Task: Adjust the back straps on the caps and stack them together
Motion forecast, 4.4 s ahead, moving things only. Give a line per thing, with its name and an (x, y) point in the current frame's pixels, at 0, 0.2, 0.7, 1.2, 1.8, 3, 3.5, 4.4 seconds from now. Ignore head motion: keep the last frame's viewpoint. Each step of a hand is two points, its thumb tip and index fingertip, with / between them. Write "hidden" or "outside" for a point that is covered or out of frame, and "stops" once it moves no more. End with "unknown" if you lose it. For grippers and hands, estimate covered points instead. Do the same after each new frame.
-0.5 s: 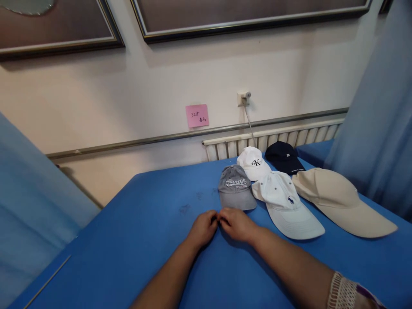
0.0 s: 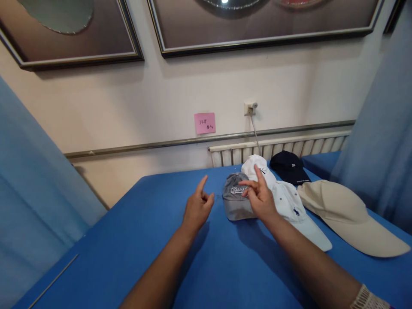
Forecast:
gray cap with white lettering: (237, 196) (237, 196) (237, 196) (237, 196) (237, 196) (238, 194) (221, 197) (230, 206)
left hand: (213, 195)/(207, 178) (211, 188)/(186, 167) (213, 186)/(194, 166) (212, 185)/(194, 167) (213, 186)/(196, 168) (222, 221)/(224, 211) (202, 199)/(211, 201) (236, 229)/(233, 203)
right hand: (249, 189)/(256, 167) (265, 180)/(293, 157) (255, 180)/(261, 158) (255, 181)/(260, 160) (253, 183)/(257, 161) (246, 221)/(236, 203) (240, 217)/(228, 201) (233, 216)/(232, 206)

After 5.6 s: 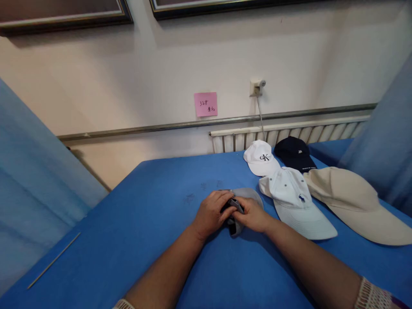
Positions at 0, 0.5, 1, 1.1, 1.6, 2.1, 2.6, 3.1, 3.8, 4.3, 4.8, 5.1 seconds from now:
left hand: (234, 209)/(236, 197) (226, 197)/(230, 196) (226, 198)/(232, 193) (227, 198)/(232, 194) (230, 203)/(234, 197) (229, 203)/(233, 198) (225, 197)/(227, 200) (225, 198)/(230, 196) (228, 201)/(231, 201) (228, 200)/(227, 203) (229, 204)/(235, 198) (224, 202)/(229, 201)
right hand: (233, 212)/(228, 208) (231, 208)/(228, 208) (233, 203)/(230, 197) (234, 203)/(230, 199) (235, 203)/(230, 197) (235, 202)/(228, 198) (237, 206)/(228, 203) (235, 204)/(229, 201) (235, 204)/(230, 200) (236, 203)/(230, 202) (234, 201)/(232, 200) (235, 204)/(230, 203)

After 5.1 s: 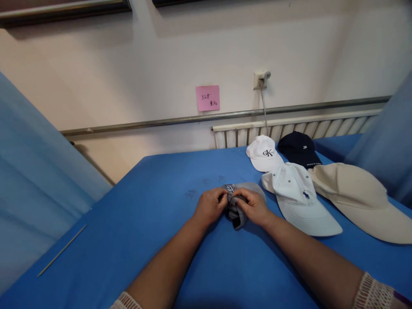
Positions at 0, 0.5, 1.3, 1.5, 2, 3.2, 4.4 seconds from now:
gray cap with white lettering: (236, 204) (237, 204) (236, 204) (237, 204) (235, 204) (229, 202) (213, 198)
left hand: (226, 197)/(231, 196) (230, 202)/(237, 194) (229, 199)/(233, 196) (230, 200)/(232, 199) (225, 194)/(226, 197) (200, 182)/(200, 184) (184, 185)/(183, 182)

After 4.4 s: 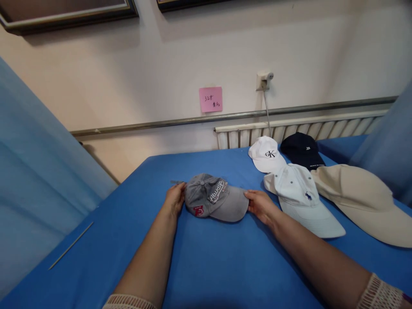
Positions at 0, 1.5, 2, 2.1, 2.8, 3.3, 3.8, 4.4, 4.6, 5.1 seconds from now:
gray cap with white lettering: (215, 197) (163, 194) (163, 195) stops
pale cap with polo logo: (303, 199) (303, 199) (307, 195) (307, 194) (249, 191) (255, 186) stops
left hand: (187, 184)/(186, 182) (141, 203)/(141, 195) (142, 209)/(145, 201) (141, 208)/(144, 202) (221, 193)/(221, 191) (222, 193)/(220, 187) (235, 211)/(236, 209) (228, 198)/(226, 200) (231, 202)/(230, 201) (229, 197)/(230, 196)
right hand: (242, 193)/(243, 191) (231, 205)/(232, 203) (267, 178)/(270, 170) (271, 180)/(273, 169) (252, 190)/(242, 185) (237, 214)/(231, 203) (239, 209)/(232, 201) (233, 208)/(234, 206) (232, 209)/(234, 208) (232, 205)/(236, 207)

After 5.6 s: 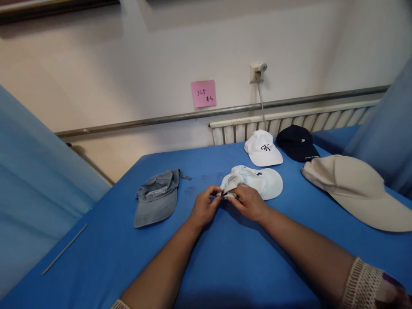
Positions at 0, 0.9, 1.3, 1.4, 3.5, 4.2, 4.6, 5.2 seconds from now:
pale cap with polo logo: (252, 181) (249, 182) (240, 190) (241, 189) (154, 194) stops
white cap with CK logo: (263, 149) (263, 149) (263, 149) (263, 149) (263, 149) (249, 145) (243, 176) (247, 178)
left hand: (224, 198)/(224, 194) (205, 191)/(203, 187) (203, 187)/(197, 184) (213, 193)/(208, 190) (136, 212)/(128, 208) (219, 184)/(219, 183) (219, 188)/(217, 181) (231, 202)/(235, 196)
right hand: (229, 198)/(229, 198) (227, 207)/(226, 202) (262, 170)/(263, 165) (265, 171)/(267, 170) (258, 173)/(262, 168) (272, 163)/(271, 160) (274, 167)/(273, 162) (238, 193)/(234, 188)

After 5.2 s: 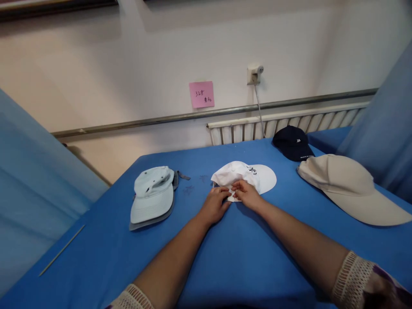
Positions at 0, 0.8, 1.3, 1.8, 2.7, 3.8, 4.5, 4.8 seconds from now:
white cap with CK logo: (245, 177) (245, 178) (236, 181) (231, 175) (149, 168) (151, 187) stops
beige cap: (348, 187) (348, 187) (348, 187) (348, 187) (348, 187) (342, 183) (243, 181) (245, 179)
left hand: (229, 201)/(233, 195) (223, 197)/(226, 191) (198, 188)/(201, 181) (202, 185)/(199, 179) (148, 193)/(144, 193) (239, 203)/(241, 203) (214, 185)/(216, 182) (217, 187)/(217, 183)
right hand: (236, 192)/(232, 187) (226, 203)/(223, 195) (251, 173)/(251, 167) (260, 169)/(258, 169) (227, 198)/(227, 198) (388, 209)/(399, 204) (272, 172)/(273, 168) (227, 196)/(218, 191)

